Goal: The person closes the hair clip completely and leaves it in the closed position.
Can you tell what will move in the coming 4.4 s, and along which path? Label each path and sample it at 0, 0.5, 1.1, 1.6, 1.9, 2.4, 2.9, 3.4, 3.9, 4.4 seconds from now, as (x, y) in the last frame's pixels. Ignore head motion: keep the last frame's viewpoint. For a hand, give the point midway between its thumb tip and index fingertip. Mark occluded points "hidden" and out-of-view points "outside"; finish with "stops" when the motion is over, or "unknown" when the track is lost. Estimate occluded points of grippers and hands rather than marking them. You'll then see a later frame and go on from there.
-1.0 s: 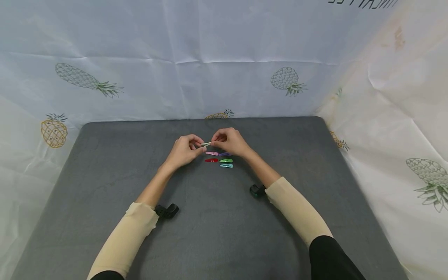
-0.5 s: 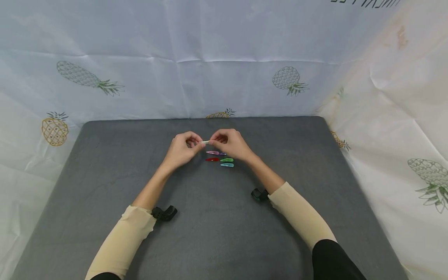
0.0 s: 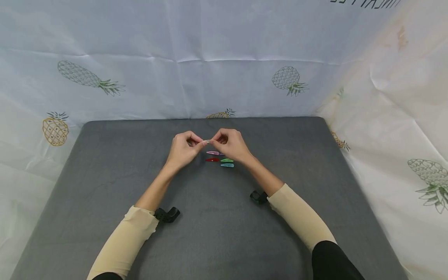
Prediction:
white hair clip: (207, 141) (208, 140) (208, 142) (209, 144) (210, 146) (211, 152) (212, 158) (212, 162) stops
left hand: (203, 144) (203, 142) (203, 144) (204, 146) (204, 148) (205, 154) (206, 161) (205, 165) stops
right hand: (211, 143) (211, 142) (211, 144) (213, 147) (214, 148) (215, 153) (215, 161) (215, 165) stops

